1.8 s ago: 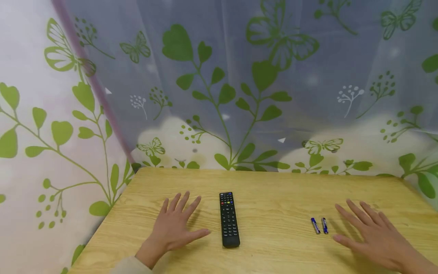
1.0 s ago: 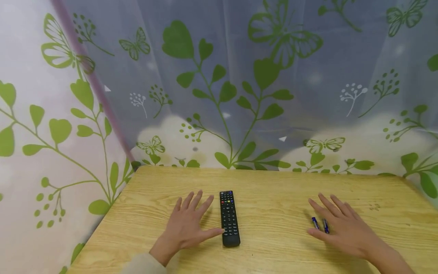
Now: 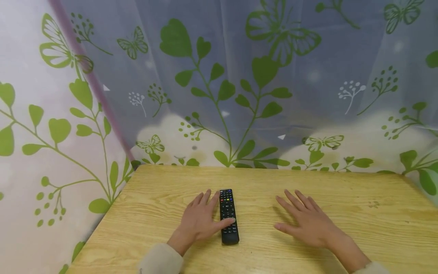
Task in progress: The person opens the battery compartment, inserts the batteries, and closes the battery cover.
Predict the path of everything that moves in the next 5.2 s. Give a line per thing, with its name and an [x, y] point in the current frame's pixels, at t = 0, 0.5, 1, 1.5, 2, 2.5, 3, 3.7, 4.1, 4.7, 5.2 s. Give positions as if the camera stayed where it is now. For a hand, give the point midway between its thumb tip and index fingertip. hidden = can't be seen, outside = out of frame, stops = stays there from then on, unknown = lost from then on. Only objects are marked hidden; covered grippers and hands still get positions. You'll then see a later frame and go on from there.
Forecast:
black remote control: [229, 216] [229, 216] [229, 216] [229, 217] [229, 217] [229, 217] [223, 216] [226, 199] [225, 198] [226, 197] [229, 195]
left hand: [225, 201] [229, 199] [228, 197] [228, 197] [230, 197] [229, 196] [228, 197] [227, 175] [225, 174] stops

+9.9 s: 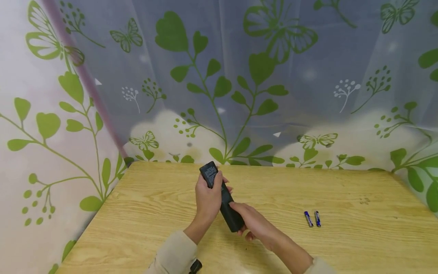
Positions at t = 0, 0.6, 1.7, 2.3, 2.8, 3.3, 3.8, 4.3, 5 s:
black battery cover: [233, 217] [236, 221] [234, 217] [235, 216] [235, 216] [236, 212] [259, 199] [307, 194] [348, 206]
right hand: [229, 203] [230, 211] [236, 199] [233, 209] [233, 210] [235, 209] [256, 197] [302, 190] [341, 199]

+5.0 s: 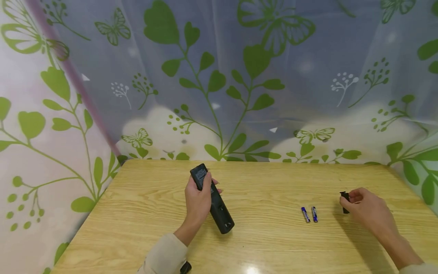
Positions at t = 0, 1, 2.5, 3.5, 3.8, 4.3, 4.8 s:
blue and silver battery: [305, 215] [305, 215] [305, 215] [301, 211] [302, 211] [290, 201] [259, 204]
right hand: [337, 194] [338, 202] [299, 202] [297, 208] [297, 208] [283, 198] [254, 199]

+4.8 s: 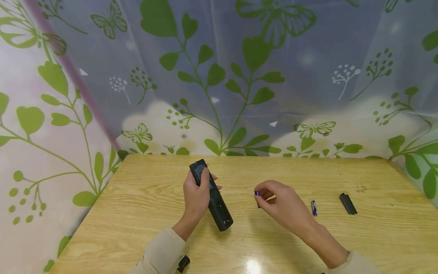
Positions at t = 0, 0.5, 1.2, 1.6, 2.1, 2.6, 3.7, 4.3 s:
blue and silver battery: [258, 199] [230, 210] [224, 214] [221, 214] [222, 218] hidden [217, 213] [217, 212]
right hand: [253, 193] [228, 205] [222, 210] [220, 210] [220, 214] [218, 212] [240, 210] [296, 192]

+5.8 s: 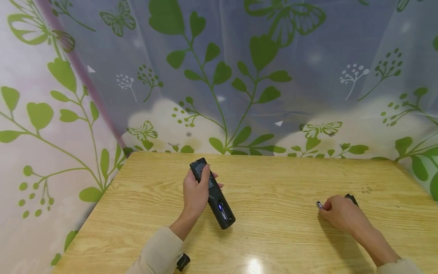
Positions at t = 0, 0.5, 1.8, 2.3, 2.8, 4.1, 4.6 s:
blue and silver battery: [320, 206] [304, 201] [231, 216] [228, 214] [227, 213] stops
right hand: [316, 210] [300, 204] [230, 214] stops

